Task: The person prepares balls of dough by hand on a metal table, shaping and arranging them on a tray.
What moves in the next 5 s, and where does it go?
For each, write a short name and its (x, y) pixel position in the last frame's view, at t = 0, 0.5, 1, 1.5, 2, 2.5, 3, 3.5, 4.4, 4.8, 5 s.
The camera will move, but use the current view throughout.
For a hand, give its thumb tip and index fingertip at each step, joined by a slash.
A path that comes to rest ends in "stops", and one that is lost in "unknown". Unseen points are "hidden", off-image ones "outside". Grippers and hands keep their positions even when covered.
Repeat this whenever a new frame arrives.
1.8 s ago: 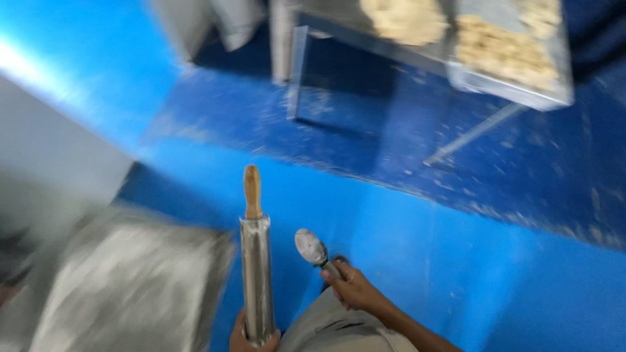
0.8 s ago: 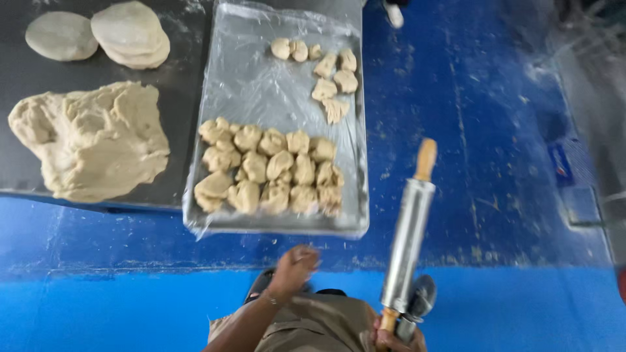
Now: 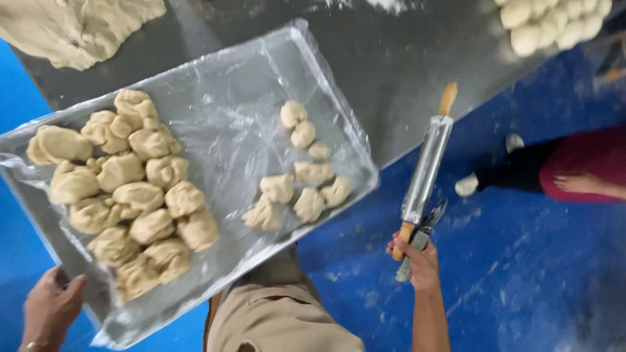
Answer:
steel rolling pin with wooden handles: (426, 170) (376, 99) (348, 91) stops
metal measuring scoop: (425, 230) (412, 147) (386, 99) (372, 70) stops
metal baking tray: (191, 181) (203, 167) stops
clear plastic sheet: (210, 171) (185, 146) stops
large dough piece: (135, 106) (135, 106) (135, 106) (135, 106) (129, 102) (142, 108) (225, 122) (232, 112) (269, 128) (273, 133) (255, 121)
small round dough piece: (303, 134) (303, 134) (303, 132) (354, 147) (277, 159) (188, 116) (269, 112) hidden hidden hidden hidden
left hand: (85, 278)/(72, 276) (155, 228)/(133, 217) (295, 135)/(274, 140) (220, 134)/(202, 128) (161, 119)/(145, 104) (173, 106)/(159, 96) (242, 145)/(233, 119) (255, 134)/(247, 116) (292, 166)/(241, 100) (311, 160)/(253, 111) (276, 104)/(262, 84)
right hand: (398, 241)/(402, 234) (398, 171)/(401, 166) (385, 121)/(391, 106) (331, 126)/(331, 135) (310, 134)/(293, 147) (198, 138)/(208, 118) (269, 133)/(280, 124) (263, 136)/(252, 93) (289, 137)/(276, 112) (305, 132)/(300, 107) (298, 142)/(293, 105)

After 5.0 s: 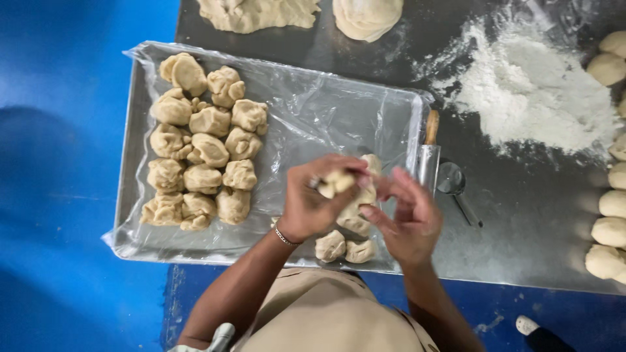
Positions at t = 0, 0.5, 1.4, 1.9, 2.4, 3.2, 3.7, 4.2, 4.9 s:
large dough piece: (347, 191) (360, 170) (376, 129) stops
large dough piece: (249, 116) (249, 116) (253, 113) (226, 114) (299, 159) (339, 180) (333, 173) (346, 191) (356, 181)
small round dough piece: (371, 163) (371, 163) (371, 163) (378, 188) (341, 179) hidden hidden hidden hidden
left hand: (369, 185)/(369, 160) (348, 133)/(357, 128) (246, 113)/(254, 85) (226, 124)/(226, 88) (294, 140)/(304, 152) (321, 205)/(344, 166) (325, 198)/(334, 146) (356, 191)/(355, 164) (345, 137)/(360, 144)
right hand: (358, 207)/(375, 179) (355, 196)/(398, 162) (370, 155)/(378, 133) (392, 173)/(384, 177) (315, 180)/(328, 178) (340, 191)/(351, 156) (340, 207)/(346, 177) (365, 205)/(371, 192) (365, 205)/(391, 179)

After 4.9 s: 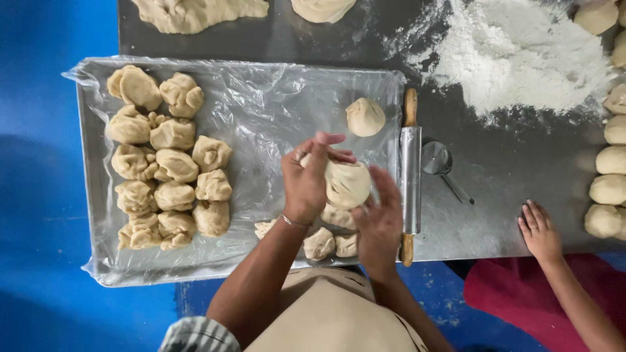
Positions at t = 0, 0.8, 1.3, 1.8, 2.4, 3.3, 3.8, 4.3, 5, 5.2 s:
large dough piece: (344, 182) (382, 161) (369, 153) stops
large dough piece: (211, 154) (211, 154) (211, 154) (211, 154) (211, 154) (200, 150) (217, 165) (275, 182) (298, 200) (290, 200)
small oblong dough piece: (338, 217) (338, 217) (338, 217) (329, 217) (350, 216) (329, 197) (308, 211) (308, 197) hidden hidden
left hand: (326, 136)/(344, 139) (343, 141)/(337, 118) (277, 208)/(275, 199) (315, 226)/(321, 201) (251, 151)/(241, 131) (249, 164)/(242, 142) (212, 171)/(204, 140) (275, 192)/(276, 174) (287, 226)/(296, 190) (293, 198)/(296, 171)
right hand: (357, 206)/(382, 173) (361, 171)/(360, 154) (351, 202)/(352, 189) (343, 226)/(349, 208) (368, 192)/(359, 190) (339, 179)/(340, 176) (315, 189)/(316, 185) (341, 182)/(329, 168) (299, 220)/(297, 178) (302, 215)/(296, 187)

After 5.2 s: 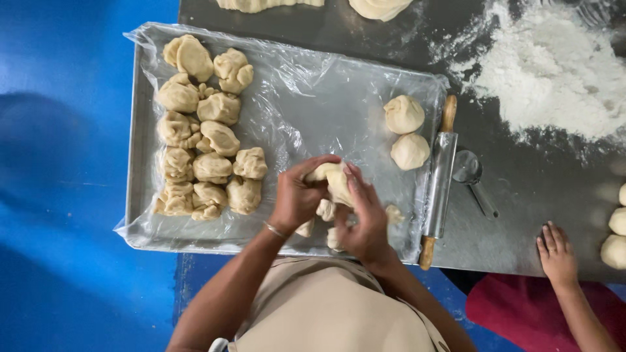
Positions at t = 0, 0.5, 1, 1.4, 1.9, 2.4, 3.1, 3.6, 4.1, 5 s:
large dough piece: (335, 182) (351, 183) (363, 176) (369, 188) (372, 180) (393, 183) (357, 91) stops
large dough piece: (250, 163) (250, 163) (250, 163) (250, 163) (250, 163) (250, 163) (251, 166) (245, 183) (275, 194) (323, 201)
small wrinkled dough piece: (326, 209) (326, 209) (326, 209) (326, 209) (326, 209) (326, 209) (326, 209) (317, 201) (339, 222) hidden
left hand: (337, 180)/(343, 155) (364, 214)/(371, 174) (371, 191)/(375, 153) (387, 193)/(390, 166) (380, 161)/(384, 147) (386, 166)/(396, 147) (253, 154)/(250, 136) (244, 194)/(242, 178) (281, 195)/(291, 172) (315, 217)/(328, 194)
right hand: (345, 199)/(347, 169) (380, 181)/(351, 172) (366, 207)/(380, 184) (377, 212)/(417, 168) (357, 205)/(386, 171) (364, 204)/(396, 175) (396, 203)/(401, 190) (320, 214)/(329, 193) (374, 204)/(349, 199) (341, 215)/(360, 186)

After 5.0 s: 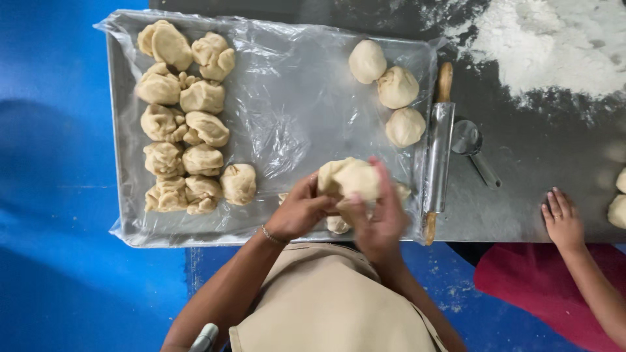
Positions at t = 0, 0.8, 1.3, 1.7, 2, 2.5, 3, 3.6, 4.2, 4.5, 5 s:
large dough piece: (347, 179) (339, 178) (343, 179) (347, 189) (342, 195) (356, 214) (332, 167) (369, 165) (377, 172) (370, 204) (450, 253)
left hand: (334, 199)/(346, 174) (343, 180)/(351, 161) (367, 185)/(358, 147) (354, 202)/(355, 167) (356, 181)/(352, 174) (348, 215)/(349, 207) (332, 141)/(341, 155) (379, 173)/(375, 121) (365, 155)/(370, 133) (368, 198)/(360, 196) (405, 185)/(397, 189)
right hand: (365, 193)/(382, 162) (343, 212)/(355, 182) (365, 187)/(353, 171) (368, 205)/(371, 189) (354, 222)/(357, 189) (360, 223)/(358, 208) (358, 211)/(374, 173) (352, 202)/(376, 170) (365, 188)/(379, 163) (365, 228)/(344, 172) (426, 266)/(417, 236)

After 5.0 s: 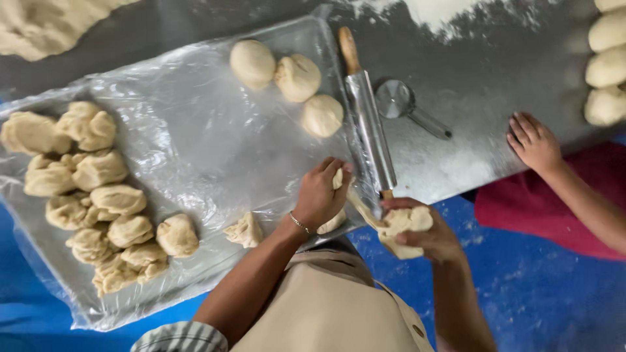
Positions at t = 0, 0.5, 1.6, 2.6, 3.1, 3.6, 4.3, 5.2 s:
metal baking tray: (186, 171) (186, 171) (186, 171) (132, 185) (127, 162) (127, 162) (128, 165) (193, 165)
clear plastic sheet: (186, 171) (186, 171) (186, 171) (125, 167) (80, 175) (78, 171) (46, 186) (169, 166)
large dough piece: (403, 231) (401, 260) (342, 153) (227, 91) stops
left hand: (347, 167)/(343, 172) (344, 141)/(340, 141) (311, 141)/(323, 122) (48, 170)/(40, 177) (7, 170)/(36, 187) outside outside (56, 230)/(89, 215)
right hand: (394, 242)/(381, 211) (397, 277)/(371, 255) (351, 156)/(362, 124) (116, 219)/(112, 205) (79, 295)/(73, 285) (196, 127)/(209, 89) (157, 113)/(162, 71) (222, 154)/(246, 123)

